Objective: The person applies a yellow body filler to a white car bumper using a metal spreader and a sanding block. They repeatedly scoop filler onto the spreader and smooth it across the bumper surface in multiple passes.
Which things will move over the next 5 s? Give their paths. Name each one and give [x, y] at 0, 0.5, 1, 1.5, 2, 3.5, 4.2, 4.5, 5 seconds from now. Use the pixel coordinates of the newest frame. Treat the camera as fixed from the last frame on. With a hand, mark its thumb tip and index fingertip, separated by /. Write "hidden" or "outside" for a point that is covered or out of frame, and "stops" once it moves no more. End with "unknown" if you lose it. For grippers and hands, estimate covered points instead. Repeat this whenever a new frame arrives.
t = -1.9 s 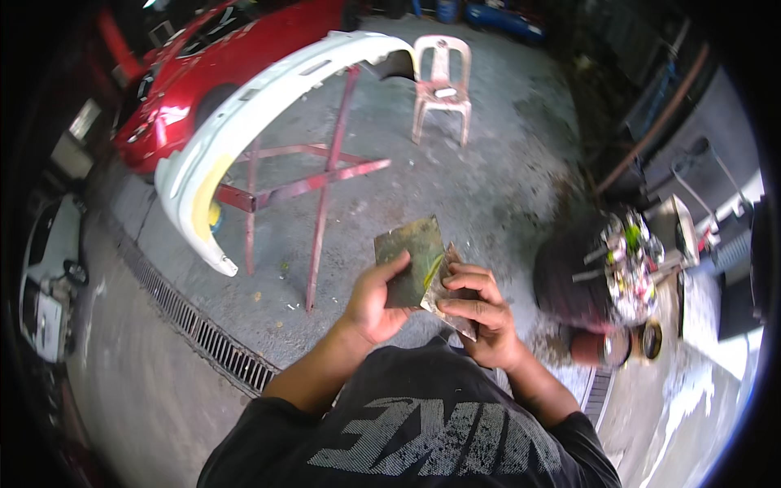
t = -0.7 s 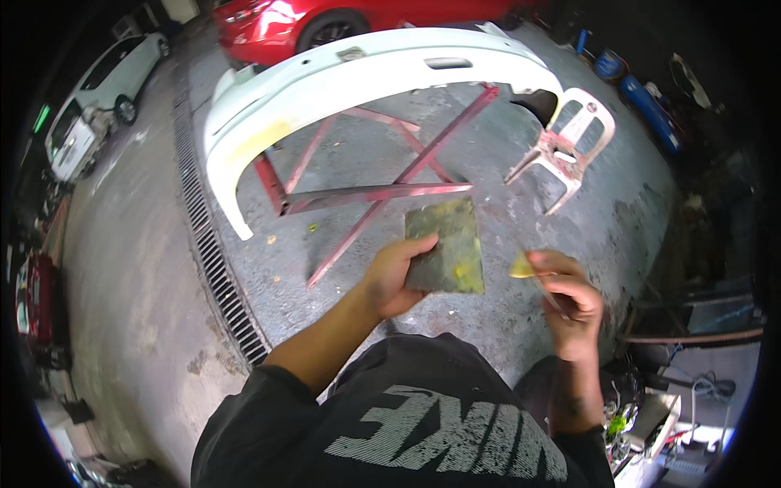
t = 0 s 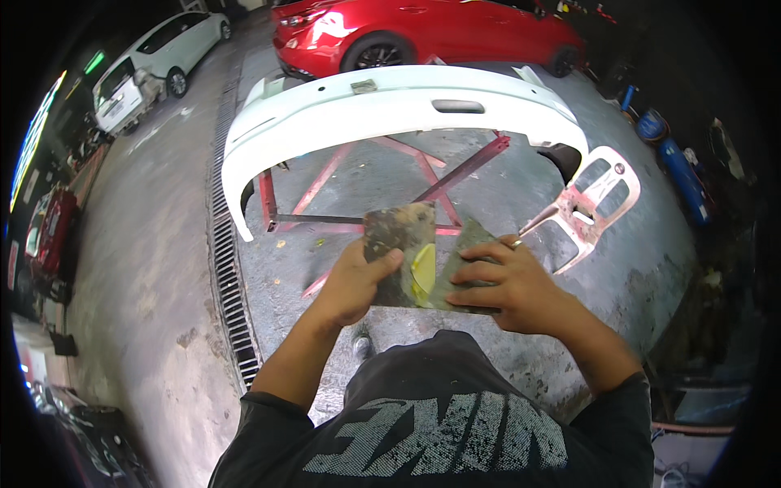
large rectangular metal filler plate: [400, 254] [398, 251] [394, 247] [383, 231] [402, 253] [405, 243] [400, 245] [400, 246] [389, 236]
small metal spreader: [470, 266] [462, 253] [470, 226] [459, 271] [450, 262] [452, 229] [447, 267] [484, 246] [460, 259]
left hand: [400, 254]/[409, 238] [382, 240]/[399, 226] [391, 244]/[401, 232] [373, 226]/[380, 217] [395, 245]/[412, 233] [407, 238]/[418, 232] [394, 238]/[414, 227] [395, 242]/[405, 227] [385, 234]/[389, 218]
right hand: [477, 305]/[455, 300] [456, 294]/[448, 277] [478, 252]/[462, 236] [469, 297]/[450, 293] [447, 287]/[438, 270] [465, 260]/[441, 245] [444, 289]/[429, 264] [487, 269]/[470, 256] [472, 294]/[442, 286]

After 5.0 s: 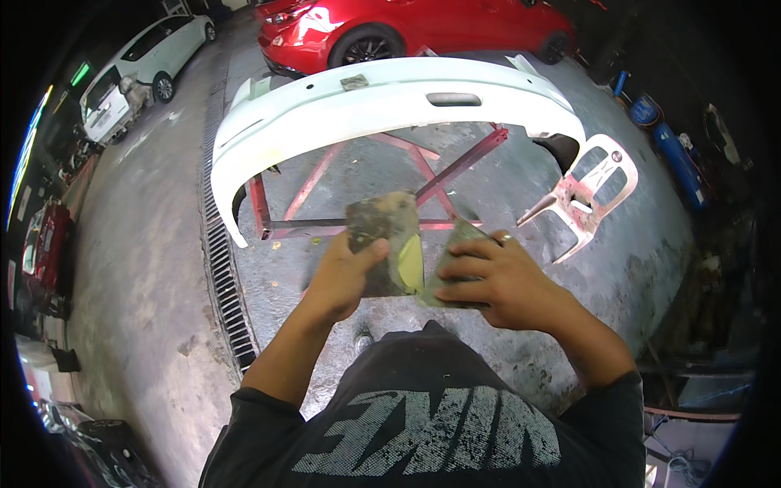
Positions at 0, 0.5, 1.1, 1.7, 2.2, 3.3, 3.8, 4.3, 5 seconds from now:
large rectangular metal filler plate: [386, 245] [389, 258] [399, 251] [402, 260] [398, 255] [386, 256] [381, 239] [394, 254] [372, 242]
small metal spreader: [461, 266] [441, 269] [448, 260] [453, 286] [451, 265] [471, 239] [458, 277] [453, 259] [459, 271]
left hand: [381, 244]/[385, 225] [388, 258]/[405, 238] [401, 250]/[409, 236] [395, 250]/[420, 236] [397, 251]/[406, 231] [385, 255]/[396, 242] [369, 233]/[375, 221] [384, 247]/[406, 233] [364, 236]/[368, 215]
right hand: [474, 301]/[444, 296] [439, 294]/[427, 281] [457, 293]/[434, 283] [443, 307]/[433, 290] [468, 300]/[444, 294] [480, 262]/[455, 249] [474, 301]/[447, 297] [454, 281]/[439, 266] [470, 300]/[448, 294]

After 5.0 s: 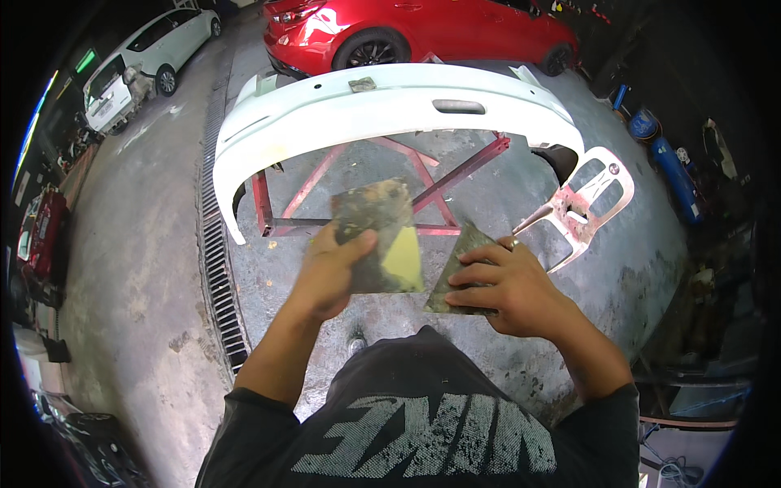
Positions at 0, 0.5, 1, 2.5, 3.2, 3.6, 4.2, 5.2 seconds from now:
large rectangular metal filler plate: [378, 238] [389, 249] [398, 240] [374, 237] [396, 254] [396, 250] [402, 252] [343, 259]
small metal spreader: [464, 270] [452, 258] [440, 239] [471, 267] [470, 237] [453, 274] [465, 267] [375, 273]
left hand: [372, 232]/[375, 212] [385, 244]/[401, 224] [400, 234]/[411, 223] [372, 231]/[384, 213] [393, 251]/[403, 236] [390, 247]/[396, 231] [391, 248]/[408, 228] [336, 254]/[362, 243]
right hand: [473, 298]/[453, 291] [450, 282]/[439, 268] [456, 269]/[430, 261] [477, 295]/[454, 287] [475, 264]/[456, 248] [463, 306]/[436, 297] [466, 293]/[447, 280] [385, 303]/[354, 288]

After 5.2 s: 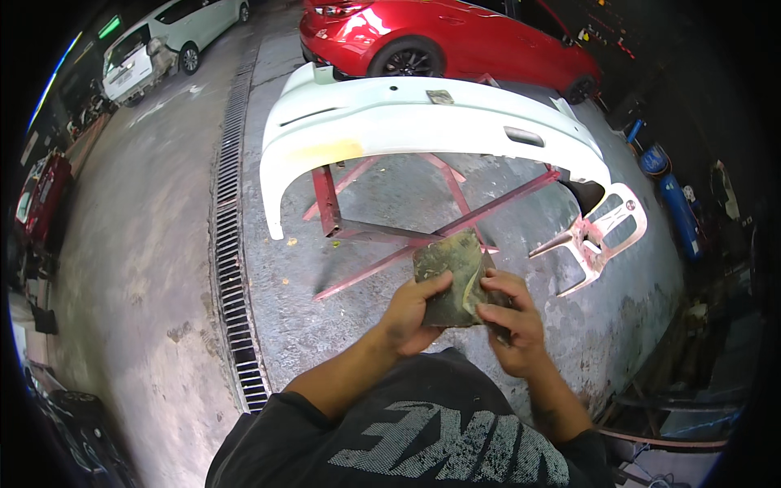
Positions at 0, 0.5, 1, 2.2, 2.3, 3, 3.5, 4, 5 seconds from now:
large rectangular metal filler plate: [449, 278] [394, 267] [435, 251] [599, 234] [601, 238] [592, 166] [601, 150] [539, 110] [538, 117]
small metal spreader: [491, 296] [497, 289] [499, 273] [639, 265] [638, 261] [625, 210] [622, 166] [604, 167] [593, 172]
left hand: [447, 273]/[465, 264] [394, 269]/[406, 249] [436, 257]/[440, 237] [603, 225]/[598, 222] [603, 227]/[600, 226] [595, 164]/[590, 160] [603, 147]/[598, 145] [541, 108]/[531, 102] [540, 110]/[531, 109]
right hand: [488, 324]/[479, 309] [506, 318]/[482, 299] [511, 311]/[488, 302] [637, 284]/[639, 267] [636, 283]/[640, 264] [624, 225]/[623, 209] [628, 186]/[622, 176] [607, 174]/[602, 165] [591, 185]/[587, 167]

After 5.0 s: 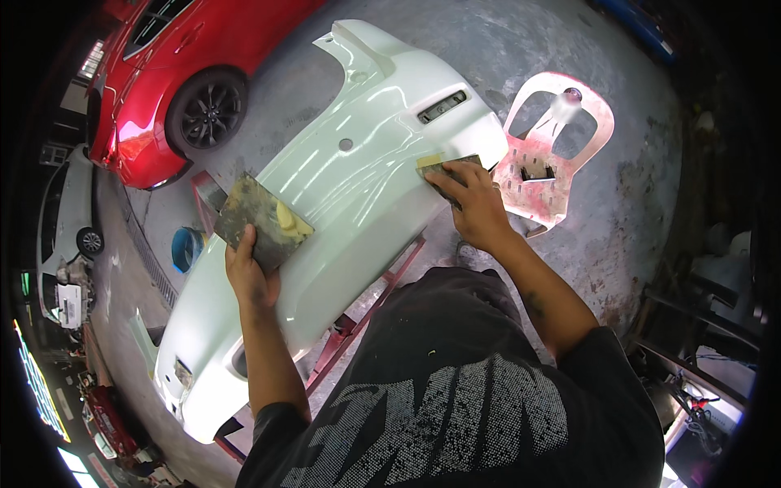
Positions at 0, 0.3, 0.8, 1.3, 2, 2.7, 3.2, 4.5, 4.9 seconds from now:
small metal spreader: [451, 171] [458, 189] [438, 167] [446, 186] [453, 178] [439, 169] [465, 177] [452, 164] [470, 195]
right hand: [460, 202]/[430, 176] [470, 212]/[441, 190] [464, 178]/[428, 165] [459, 211]/[429, 192] [466, 202]/[437, 177] [461, 183]/[428, 167] [485, 195]/[451, 173] [473, 177]/[446, 158] [488, 211]/[463, 188]

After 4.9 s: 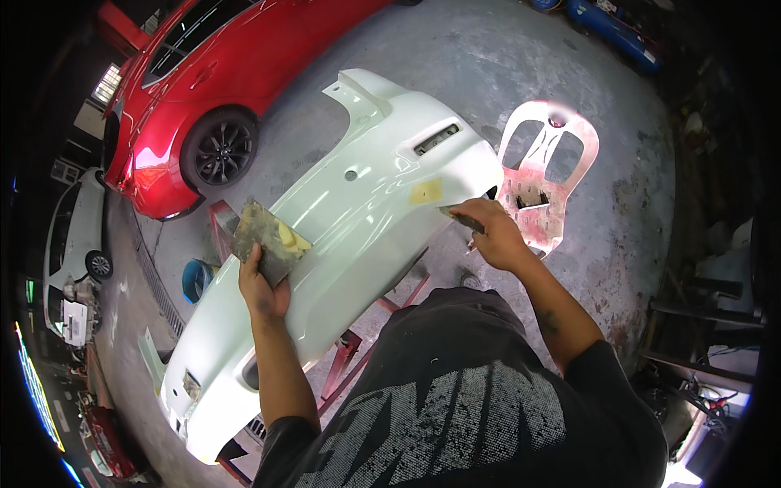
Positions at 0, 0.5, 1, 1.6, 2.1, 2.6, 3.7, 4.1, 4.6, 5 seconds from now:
large rectangular metal filler plate: [269, 243] [269, 241] [366, 311] [354, 474] outside outside outside [173, 486] [151, 438] [153, 408]
small metal spreader: [463, 217] [460, 189] [407, 332] [438, 377] [413, 483] outside outside [222, 480] [187, 458] [187, 443]
left hand: [255, 245]/[262, 227] [254, 245]/[261, 227] [349, 314]/[369, 286] [351, 486]/[338, 464] outside outside outside outside/[169, 483] [146, 437]/[148, 433] [147, 405]/[154, 403]
right hand: [480, 231]/[455, 212] [482, 207]/[456, 183] [414, 366]/[397, 373] [460, 383]/[432, 395] [436, 476]/outside outside outside outside/[218, 473] [190, 463]/[188, 449] [190, 450]/[191, 441]

